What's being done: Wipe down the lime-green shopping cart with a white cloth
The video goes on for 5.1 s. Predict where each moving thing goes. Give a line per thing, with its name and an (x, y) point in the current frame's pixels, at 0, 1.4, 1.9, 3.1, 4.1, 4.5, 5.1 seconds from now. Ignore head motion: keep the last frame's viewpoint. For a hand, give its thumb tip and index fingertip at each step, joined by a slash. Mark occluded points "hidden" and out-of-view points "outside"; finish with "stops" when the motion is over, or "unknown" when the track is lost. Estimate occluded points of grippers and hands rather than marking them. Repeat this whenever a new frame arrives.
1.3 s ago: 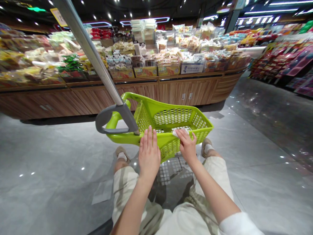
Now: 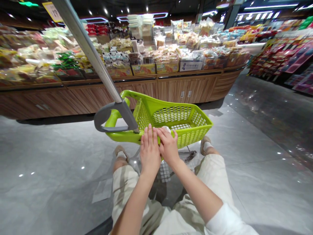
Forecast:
white cloth: (165, 130) (182, 129) (188, 130) (164, 131) (185, 130) (163, 131) (179, 130)
right hand: (163, 140)/(155, 130) (180, 138)/(173, 128) (190, 139)/(183, 128) (162, 143)/(152, 131) (188, 141)/(180, 128) (165, 143)/(156, 131) (181, 140)/(173, 128)

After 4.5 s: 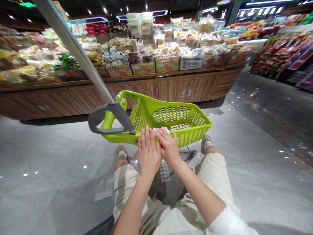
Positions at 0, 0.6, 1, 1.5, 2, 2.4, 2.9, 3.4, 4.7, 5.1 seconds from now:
white cloth: (162, 131) (179, 129) (173, 129) (163, 130) (193, 128) (164, 130) (178, 129) (190, 129) (173, 130) (172, 130)
right hand: (165, 142)/(155, 130) (181, 139)/(173, 128) (177, 141)/(168, 129) (161, 142)/(152, 130) (191, 138)/(185, 127) (166, 142)/(156, 130) (179, 140)/(172, 128) (191, 140)/(183, 128) (177, 142)/(167, 129) (172, 141)/(163, 129)

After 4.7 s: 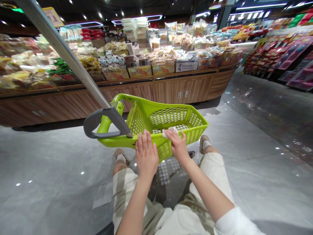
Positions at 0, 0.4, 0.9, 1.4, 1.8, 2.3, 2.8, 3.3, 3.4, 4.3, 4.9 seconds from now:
lime-green shopping cart: (151, 122) (152, 123) (151, 123) (151, 123) (152, 123) (151, 122) (150, 124) (149, 126) (147, 127) (143, 128) (143, 128)
white cloth: (170, 131) (169, 132) (191, 129) (167, 133) (170, 132) (188, 129) (169, 133) (190, 132) (181, 133) (195, 132) (196, 132)
left hand: (154, 145)/(148, 131) (154, 145)/(148, 132) (153, 145)/(148, 132) (153, 145)/(147, 132) (154, 145)/(148, 132) (154, 145)/(148, 132) (151, 145)/(145, 132) (162, 145)/(162, 131) (172, 146)/(172, 132) (172, 145)/(167, 132) (170, 145)/(167, 132)
right hand: (175, 143)/(165, 131) (169, 143)/(160, 131) (191, 140)/(183, 128) (172, 144)/(161, 132) (171, 142)/(162, 131) (188, 139)/(182, 128) (173, 143)/(164, 132) (188, 141)/(181, 130) (183, 144)/(173, 133) (198, 140)/(192, 130) (199, 140)/(192, 130)

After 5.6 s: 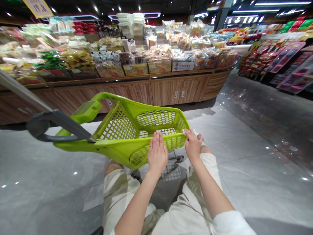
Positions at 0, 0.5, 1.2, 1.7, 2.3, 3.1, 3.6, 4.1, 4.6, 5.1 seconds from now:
white cloth: (189, 132) (190, 133) (188, 132) (189, 133) (186, 131) (168, 134) (167, 134) (169, 133) (170, 134) (173, 134)
right hand: (189, 140)/(182, 130) (194, 140)/(187, 129) (188, 141)/(182, 130) (190, 141)/(185, 129) (186, 141)/(179, 130) (173, 146)/(163, 134) (170, 146)/(161, 134) (169, 146)/(161, 134) (171, 146)/(163, 133) (174, 145)/(168, 133)

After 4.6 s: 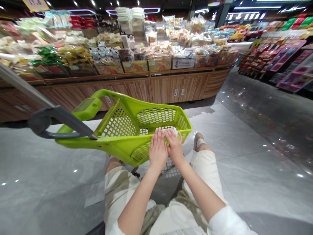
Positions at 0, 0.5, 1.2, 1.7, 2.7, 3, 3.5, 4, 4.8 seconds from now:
white cloth: (171, 131) (174, 132) (178, 130) (169, 130) (188, 129) (169, 131) (189, 129) (180, 130) (179, 130)
right hand: (171, 144)/(164, 131) (175, 143)/(168, 131) (181, 141)/(173, 130) (170, 143)/(162, 131) (192, 135)/(186, 127) (168, 141)/(161, 131) (190, 136)/(185, 128) (181, 138)/(174, 129) (179, 138)/(171, 130)

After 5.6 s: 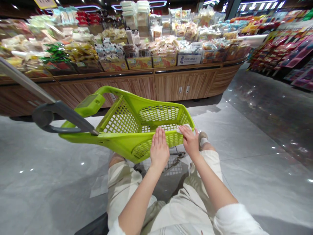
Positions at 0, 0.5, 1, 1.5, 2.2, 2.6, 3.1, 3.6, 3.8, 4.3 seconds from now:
white cloth: (184, 129) (170, 129) (188, 128) (192, 129) (188, 130) (172, 129) (194, 128) (176, 130) (194, 130) (174, 130)
right hand: (186, 137)/(178, 127) (170, 139)/(162, 129) (186, 138)/(181, 127) (195, 137)/(188, 127) (189, 138)/(182, 128) (174, 140)/(166, 129) (197, 136)/(191, 126) (179, 141)/(170, 129) (198, 137)/(192, 127) (174, 142)/(165, 130)

